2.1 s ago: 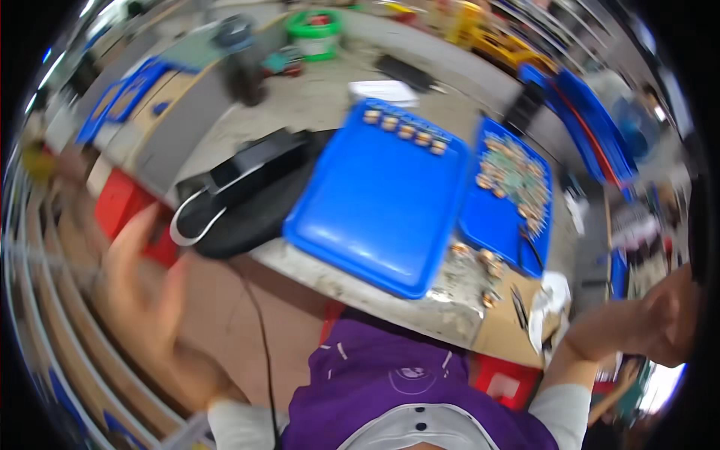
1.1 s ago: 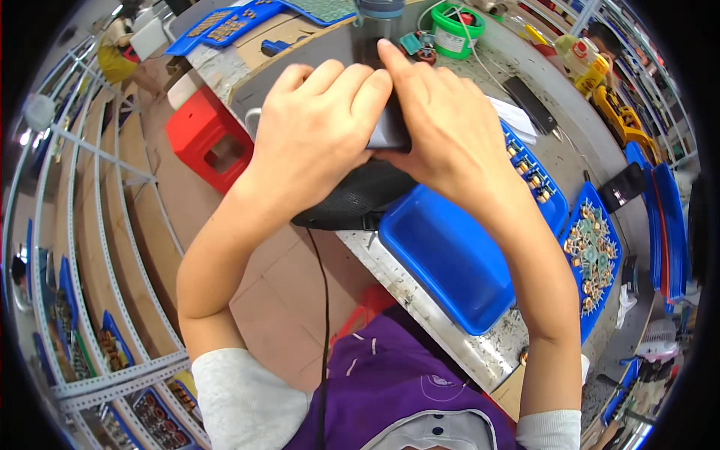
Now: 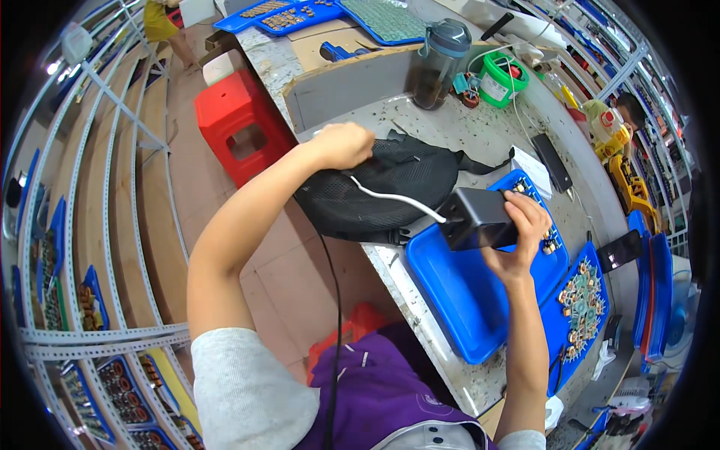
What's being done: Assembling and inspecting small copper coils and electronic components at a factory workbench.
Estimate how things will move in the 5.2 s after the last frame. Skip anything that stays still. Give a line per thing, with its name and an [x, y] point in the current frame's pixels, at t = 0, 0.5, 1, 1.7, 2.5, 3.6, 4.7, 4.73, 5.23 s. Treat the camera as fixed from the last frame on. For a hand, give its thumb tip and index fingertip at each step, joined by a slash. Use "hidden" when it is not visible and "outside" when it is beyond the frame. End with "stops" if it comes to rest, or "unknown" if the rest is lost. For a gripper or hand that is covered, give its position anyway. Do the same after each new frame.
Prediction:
dark grey power bank with white cable: [484, 218] [495, 216] [406, 178] [409, 139] [410, 122] [433, 143] [438, 141] [435, 144] [412, 162]
black mesh waist bag: [380, 189] [402, 194] [495, 182] [437, 153] [421, 142] [432, 163] [425, 169] [419, 172] [398, 179]
black vented electronics box: hidden hidden hidden hidden hidden [404, 176] [402, 153] [394, 159] [354, 199]
left hand: [363, 158]/[359, 152] [429, 115]/[421, 107] [481, 107]/[474, 103] [417, 90]/[412, 87] [380, 147]/[381, 122] [397, 198]/[420, 144] [388, 183]/[379, 129] [383, 187]/[372, 133] [346, 225]/[338, 181]
right hand: [470, 255]/[479, 225] [470, 231]/[477, 196] [462, 194]/[474, 152] [453, 142]/[451, 124] [449, 113]/[448, 112] [467, 152]/[461, 119] [462, 146]/[454, 127] [461, 150]/[451, 127] [429, 166]/[406, 145]

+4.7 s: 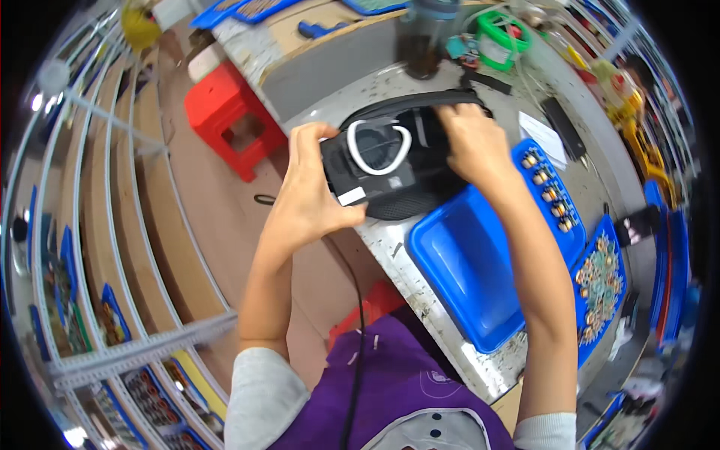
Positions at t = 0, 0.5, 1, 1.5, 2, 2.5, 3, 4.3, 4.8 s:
dark grey power bank with white cable: [428, 127] [403, 149] [430, 142] [430, 142] [430, 142] [430, 142] [430, 142] hidden hidden
black mesh waist bag: [411, 163] [392, 169] [399, 167] [409, 160] [406, 154] [406, 154] [412, 158] [428, 146] [417, 122]
black vented electronics box: [367, 165] [331, 211] [333, 190] [369, 142] [380, 178] [380, 194] [386, 196] hidden hidden
left hand: [357, 202]/[335, 137] [326, 241]/[311, 193] [305, 179]/[329, 201] [346, 135]/[365, 154] [372, 175]/[363, 187] [358, 178]/[361, 167] [384, 215]/[378, 178] [372, 147]/[367, 141] [347, 110]/[341, 88]
right hand: [456, 138]/[441, 110] [420, 158]/[390, 136] [404, 201]/[399, 187] [393, 208]/[385, 201] [389, 190]/[386, 147] [395, 207]/[395, 176] [427, 215]/[433, 188] [505, 127]/[480, 106] [499, 105]/[499, 96]

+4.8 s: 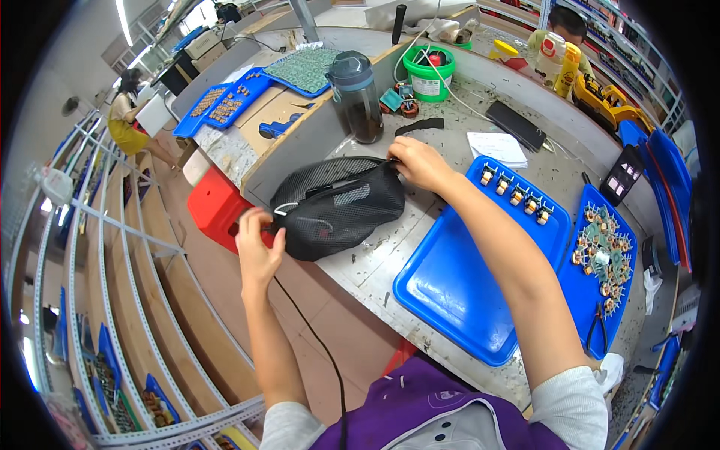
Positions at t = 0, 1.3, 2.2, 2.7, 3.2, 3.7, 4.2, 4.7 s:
black mesh waist bag: [338, 207] [344, 197] [338, 207] [355, 207] [346, 177] [357, 167] stops
left hand: [278, 225]/[269, 213] [358, 134]/[352, 137] [265, 217]/[263, 216] [284, 209]/[286, 216] [280, 202]/[276, 201] [368, 395]/[373, 395] outside outside
right hand: [397, 164]/[394, 157] [409, 151]/[406, 145] [322, 192]/[321, 188] [319, 199]/[317, 195] [351, 163]/[348, 159] [612, 303]/[616, 285] unknown

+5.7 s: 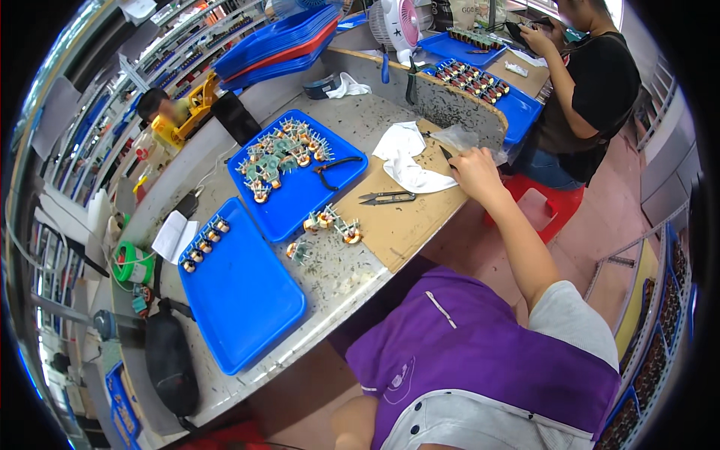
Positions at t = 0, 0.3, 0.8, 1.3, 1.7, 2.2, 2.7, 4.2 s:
black pliers with plastic-wrapped handles: [452, 160] [431, 142] [385, 140] [325, 146] [345, 128] [364, 104] [363, 103] [354, 100]
left hand: outside outside [329, 254]/[314, 241] [336, 193]/[328, 184] [343, 185]/[341, 177] [343, 170]/[325, 165] [299, 187]/[306, 188] [290, 151]/[291, 154]
right hand: [458, 172]/[456, 168] [441, 145]/[435, 136] [398, 126]/[372, 132] [338, 135]/[326, 135] [358, 118]/[346, 124] [382, 97]/[366, 105] [375, 100]/[355, 100] [357, 104]/[348, 102]

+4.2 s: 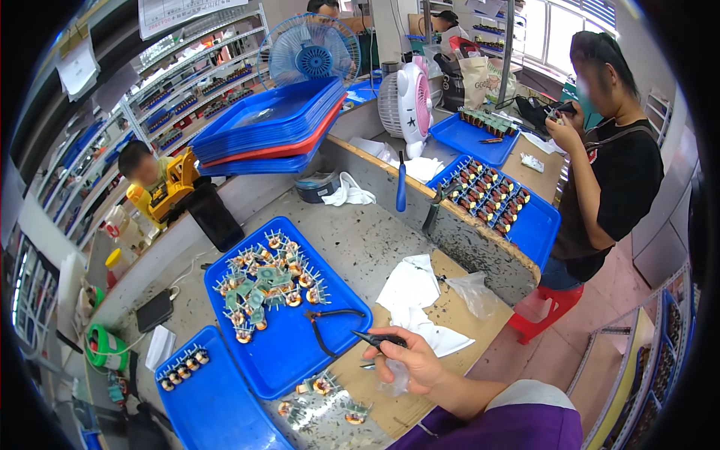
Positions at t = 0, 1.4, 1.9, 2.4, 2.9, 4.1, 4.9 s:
black pliers with plastic-wrapped handles: [385, 342] [358, 379] [338, 410] stops
left hand: [298, 441]/[297, 426] outside/[242, 448] outside outside outside outside outside
right hand: [387, 345]/[372, 331] [366, 366]/[344, 363] [348, 403]/[326, 400] [347, 411]/[321, 411] [345, 412]/[319, 412] [345, 409]/[319, 411] [346, 405]/[320, 406]

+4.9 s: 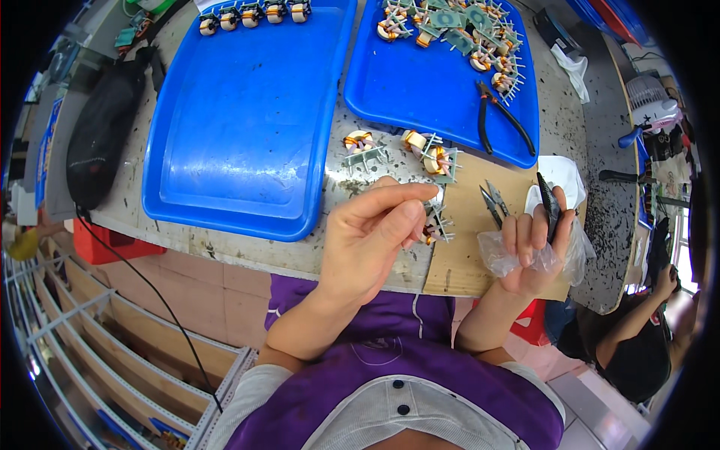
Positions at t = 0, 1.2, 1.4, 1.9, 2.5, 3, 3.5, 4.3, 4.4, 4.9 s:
black pliers with plastic-wrapped handles: [548, 208] hidden hidden hidden hidden [543, 246] [533, 240] [435, 338] [402, 347] [373, 332]
copper coil on green pin board: [435, 228] [435, 228] [435, 228] [435, 228] [435, 228] [435, 228] [429, 227] [398, 220] [396, 220] [409, 237]
left hand: [414, 208]/[433, 186] [360, 443]/[351, 435] [359, 447]/[349, 438] [357, 445]/[352, 436] [363, 424]/[367, 414] [410, 322]/[421, 306] [402, 271]/[397, 238] [332, 311]/[313, 265] [323, 310]/[311, 265] [342, 319]/[306, 285]
right hand: [574, 215]/[559, 180] [478, 431]/[443, 437] [471, 443]/[434, 445] [466, 438]/[447, 434] [483, 428]/[474, 401] [575, 252]/[559, 235] [532, 250]/[544, 225] [414, 343]/[456, 336] [386, 349]/[422, 348] [349, 337]/[370, 341]

